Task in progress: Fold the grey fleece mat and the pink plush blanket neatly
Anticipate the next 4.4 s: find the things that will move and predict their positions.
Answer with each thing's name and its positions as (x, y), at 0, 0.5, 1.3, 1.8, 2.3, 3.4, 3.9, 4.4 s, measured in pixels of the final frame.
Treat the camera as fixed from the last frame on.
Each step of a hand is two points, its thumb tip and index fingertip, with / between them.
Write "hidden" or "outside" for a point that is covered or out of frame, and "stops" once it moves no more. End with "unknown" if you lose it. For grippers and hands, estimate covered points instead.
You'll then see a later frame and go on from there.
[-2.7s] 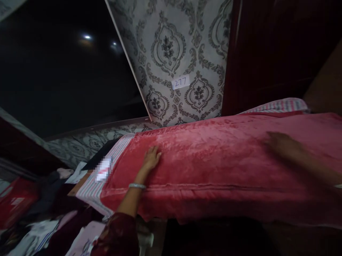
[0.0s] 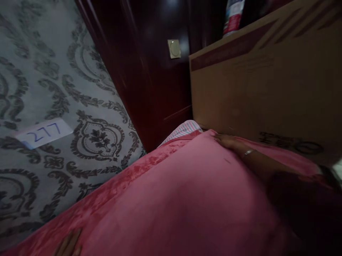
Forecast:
right hand: (212, 138)/(209, 137) (245, 159)/(237, 151) (143, 221)/(138, 206) (142, 230)/(139, 211) (143, 229)/(140, 210) unknown

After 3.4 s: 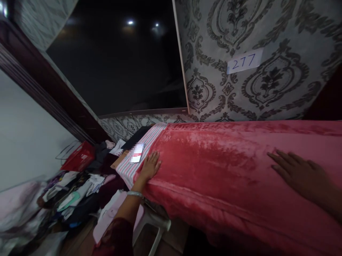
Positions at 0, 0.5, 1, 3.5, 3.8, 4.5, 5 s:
left hand: (159, 162)/(161, 154) (208, 174)/(204, 161) (183, 187)/(179, 173) (201, 137)/(200, 132) (170, 132)/(169, 130) (255, 142)/(250, 134) (194, 133)/(194, 129)

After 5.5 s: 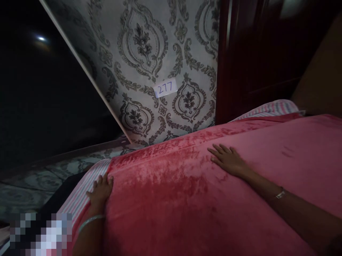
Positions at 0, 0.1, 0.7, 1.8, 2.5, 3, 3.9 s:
left hand: (109, 176)/(105, 173) (113, 172)/(108, 171) (164, 168)/(162, 159) (146, 169)/(143, 162) (138, 172)/(134, 166) (159, 212)/(154, 193) outside
right hand: (212, 157)/(209, 149) (209, 157)/(206, 149) (209, 150)/(204, 142) (169, 180)/(164, 168) (232, 147)/(233, 141) (188, 212)/(179, 191) outside/(204, 249)

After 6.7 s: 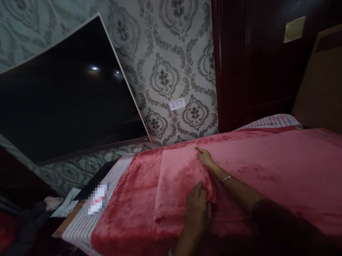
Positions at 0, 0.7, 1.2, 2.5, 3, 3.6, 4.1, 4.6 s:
pink plush blanket: (224, 176) (229, 181) (233, 177) (223, 179) (219, 177) (218, 181) (227, 177) (231, 175)
left hand: (204, 205)/(209, 193) (219, 207)/(223, 203) (210, 209)/(211, 197) (165, 160)/(164, 163) (166, 155)/(166, 157) (167, 162)/(166, 163) (165, 172)/(161, 168) unknown
right hand: (196, 156)/(195, 149) (204, 157)/(206, 149) (209, 176)/(208, 160) (202, 153)/(204, 148) (202, 153)/(201, 145) (201, 154)/(202, 143) (204, 168)/(206, 153) (210, 182)/(212, 164)

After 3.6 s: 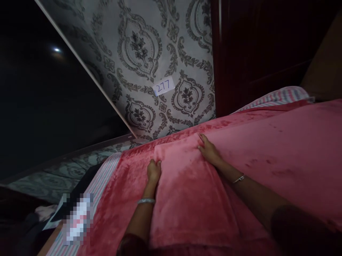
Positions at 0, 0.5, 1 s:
pink plush blanket: (219, 178) (232, 175) (238, 176)
left hand: (158, 162)/(158, 163) (156, 177)/(152, 171) unknown
right hand: (197, 147)/(198, 134) (204, 168)/(204, 148) (212, 186)/(213, 161)

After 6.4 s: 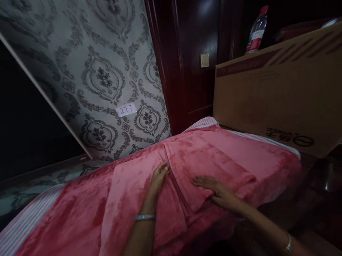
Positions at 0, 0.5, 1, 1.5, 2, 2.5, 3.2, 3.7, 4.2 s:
pink plush blanket: (174, 183) (175, 179) (172, 177) (170, 177) (173, 181) stops
left hand: (169, 166)/(167, 163) (169, 154)/(168, 152) (166, 144)/(165, 147) (162, 151)/(163, 148) (166, 145)/(162, 137) (175, 151)/(170, 146) (179, 175)/(179, 166) (142, 190)/(139, 177) (162, 171)/(159, 163)
right hand: (206, 196)/(193, 184) (206, 194)/(194, 183) (208, 173)/(199, 165) (185, 144)/(184, 140) (185, 144)/(185, 140) (185, 144)/(185, 140) (205, 161)/(201, 153) (169, 224)/(160, 208) (173, 226)/(163, 207)

